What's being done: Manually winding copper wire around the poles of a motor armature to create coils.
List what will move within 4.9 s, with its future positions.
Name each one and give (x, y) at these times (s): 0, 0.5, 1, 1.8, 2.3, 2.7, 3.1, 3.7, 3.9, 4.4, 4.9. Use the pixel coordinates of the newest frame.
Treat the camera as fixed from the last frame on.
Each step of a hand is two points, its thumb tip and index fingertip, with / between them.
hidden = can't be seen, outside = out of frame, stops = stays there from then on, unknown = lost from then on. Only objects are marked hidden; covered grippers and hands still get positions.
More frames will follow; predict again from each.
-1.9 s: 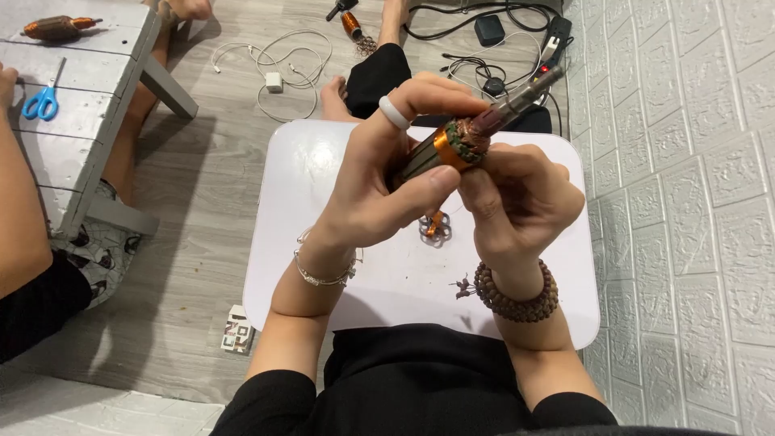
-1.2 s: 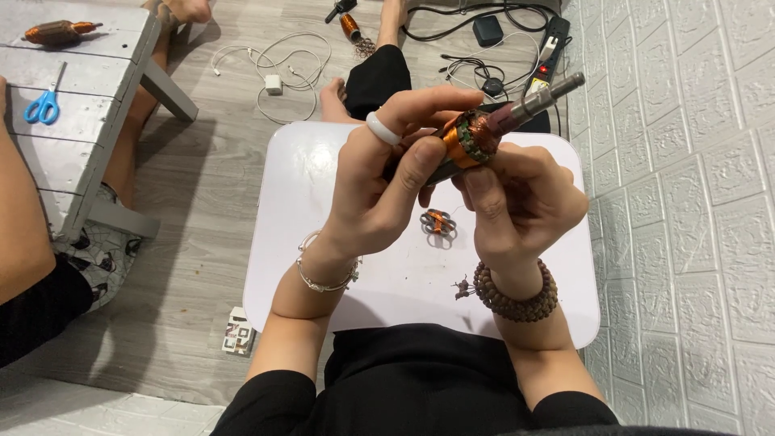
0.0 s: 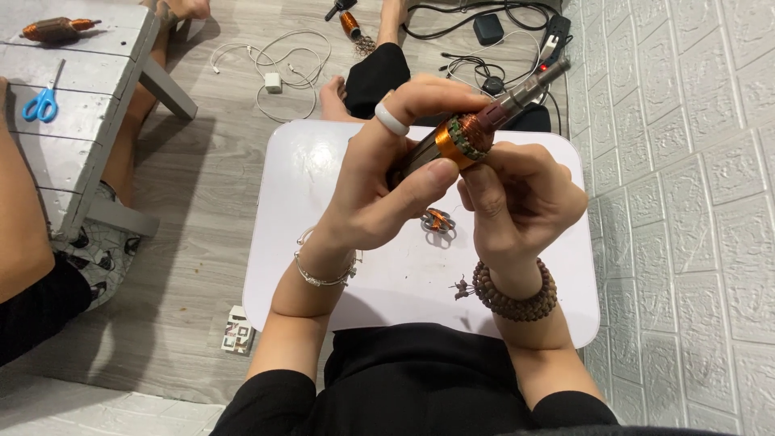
motor armature with copper windings and steel shaft: (466, 138) (474, 141) (451, 120) (450, 115) (462, 129) (454, 124) (436, 117) (399, 83) (393, 78) (386, 76) (358, 73)
left hand: (453, 172)/(476, 105) (450, 151)/(480, 105) (450, 140)/(457, 79) (461, 137)/(460, 78) (475, 161)/(470, 89) (465, 149)/(464, 82) (459, 148)/(440, 81) (429, 109)/(385, 41) (423, 99)/(378, 35) (419, 94)/(370, 30) (397, 92)/(341, 32)
right hand: (471, 172)/(478, 162) (482, 179)/(485, 163) (472, 178)/(462, 146) (461, 170)/(456, 148) (463, 153)/(444, 154) (453, 148)/(439, 151) (446, 129)/(429, 139) (409, 122)/(405, 126) (403, 127)/(400, 129) (447, 160)/(443, 163) (393, 139)/(390, 143)

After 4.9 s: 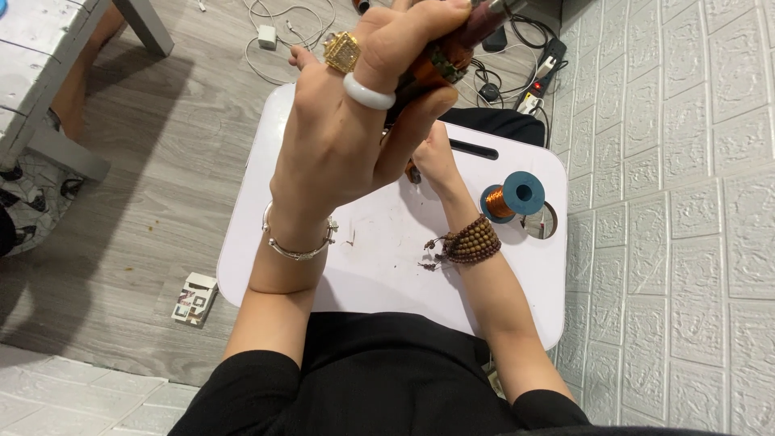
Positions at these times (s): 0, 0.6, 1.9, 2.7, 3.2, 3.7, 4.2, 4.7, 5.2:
motor armature with copper windings and steel shaft: (443, 62) (414, 64) (491, 127) (498, 125) (511, 153) (515, 157) stops
left hand: (469, 90)/(450, 16) (439, 87)/(421, 18) (496, 145)/(510, 94) (488, 134)/(515, 84) (485, 162)/(532, 115) (484, 170)/(544, 120) (488, 169)/(548, 113) (493, 163)/(552, 110) (488, 160)/(545, 113)
right hand: (406, 132)/(401, 135) (407, 141)/(399, 146) (450, 174)/(460, 132) (498, 167)/(507, 165) (510, 185)/(516, 180) (513, 182)/(518, 184) (522, 182)/(525, 183) (535, 182)/(538, 188) (532, 188)/(532, 188)

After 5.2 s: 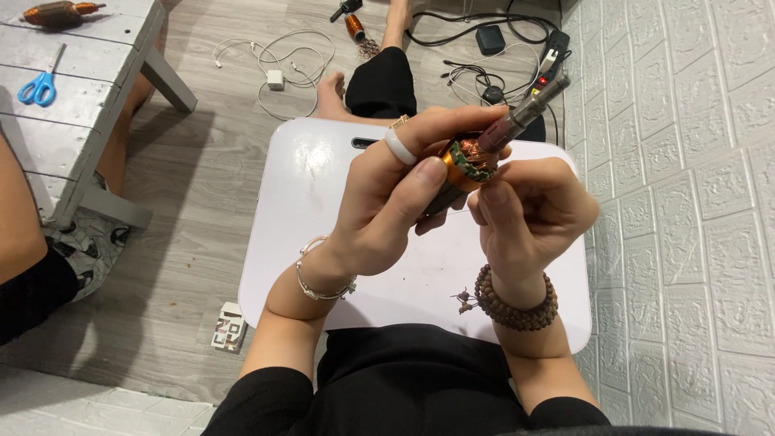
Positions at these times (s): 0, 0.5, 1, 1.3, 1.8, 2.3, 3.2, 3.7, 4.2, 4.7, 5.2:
motor armature with copper windings and steel shaft: (470, 161) (459, 167) (458, 163) (479, 152) (466, 158) (474, 147) (472, 153) (472, 151) (461, 156) (464, 157) (491, 147)
left hand: (443, 167)/(488, 116) (438, 204)/(483, 128) (440, 201)/(484, 134) (451, 167)/(494, 111) (448, 182)/(487, 128) (454, 166)/(496, 101) (457, 178)/(494, 118) (461, 168)/(496, 118) (443, 199)/(483, 127) (451, 197)/(489, 129) (468, 170)/(511, 98)
right hand: (496, 187)/(500, 186) (478, 194)/(484, 184) (474, 188)/(477, 178) (483, 185)/(494, 179) (480, 190)/(488, 183) (481, 178)/(491, 168) (476, 187)/(490, 177) (477, 182)/(490, 174) (470, 186)/(483, 175) (473, 184)/(492, 174) (497, 179)/(506, 176)

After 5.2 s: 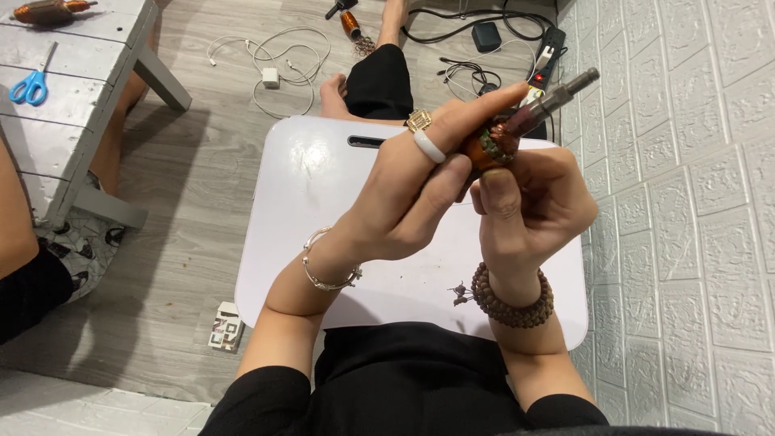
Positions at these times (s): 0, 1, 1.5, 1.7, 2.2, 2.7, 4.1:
motor armature with copper windings and steel shaft: (493, 144) (473, 152) (462, 159) (468, 158) (460, 152) (461, 133) (458, 160)
left hand: (470, 167)/(513, 94) (452, 170)/(496, 109) (438, 202)/(488, 129) (445, 199)/(492, 128) (452, 192)/(487, 121) (448, 148)/(479, 80) (435, 163)/(481, 112)
right hand: (498, 177)/(507, 174) (489, 180)/(496, 182) (473, 187)/(487, 192) (477, 190)/(490, 189) (474, 181)/(485, 176) (475, 172)/(490, 175) (485, 188)/(493, 186)

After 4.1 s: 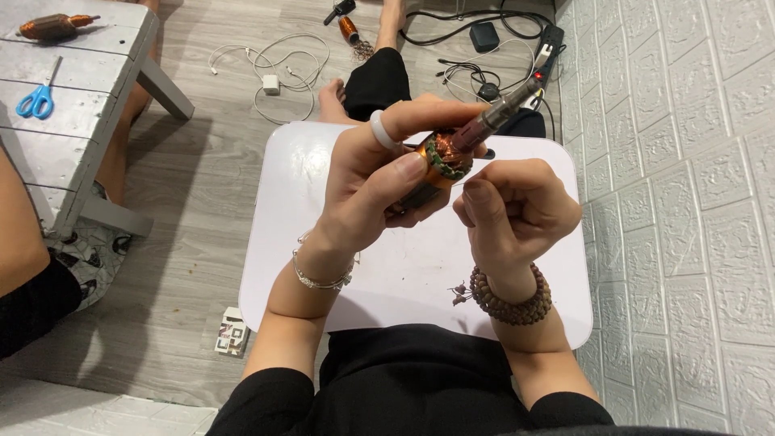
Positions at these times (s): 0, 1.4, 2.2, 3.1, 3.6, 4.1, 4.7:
motor armature with copper windings and steel shaft: (447, 157) (474, 152) (478, 143) (458, 156) (454, 152) (455, 160) (471, 149)
left hand: (424, 161)/(468, 109) (453, 190)/(498, 111) (456, 176)/(488, 81) (443, 199)/(482, 126) (438, 180)/(473, 119) (440, 206)/(476, 135) (460, 188)/(497, 107)
right hand: (477, 185)/(485, 183) (499, 182)/(502, 184) (491, 184)/(494, 178) (474, 192)/(482, 190) (473, 190)/(483, 176) (472, 189)/(485, 190) (483, 180)/(493, 178)

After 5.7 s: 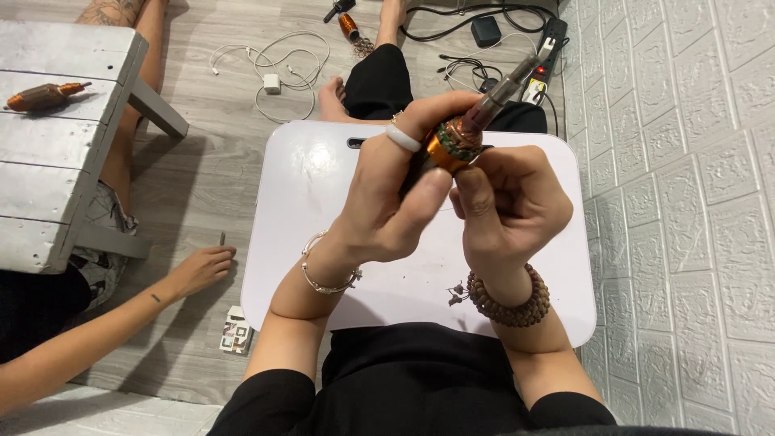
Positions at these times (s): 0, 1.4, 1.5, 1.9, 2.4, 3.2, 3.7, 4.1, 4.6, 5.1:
motor armature with copper windings and steel shaft: (455, 143) hidden hidden hidden (412, 146) (476, 169) (467, 171) (470, 184) (468, 180) (467, 178)
right hand: (470, 172)/(482, 166) (497, 352)/(476, 361) (485, 355)/(465, 364) unknown

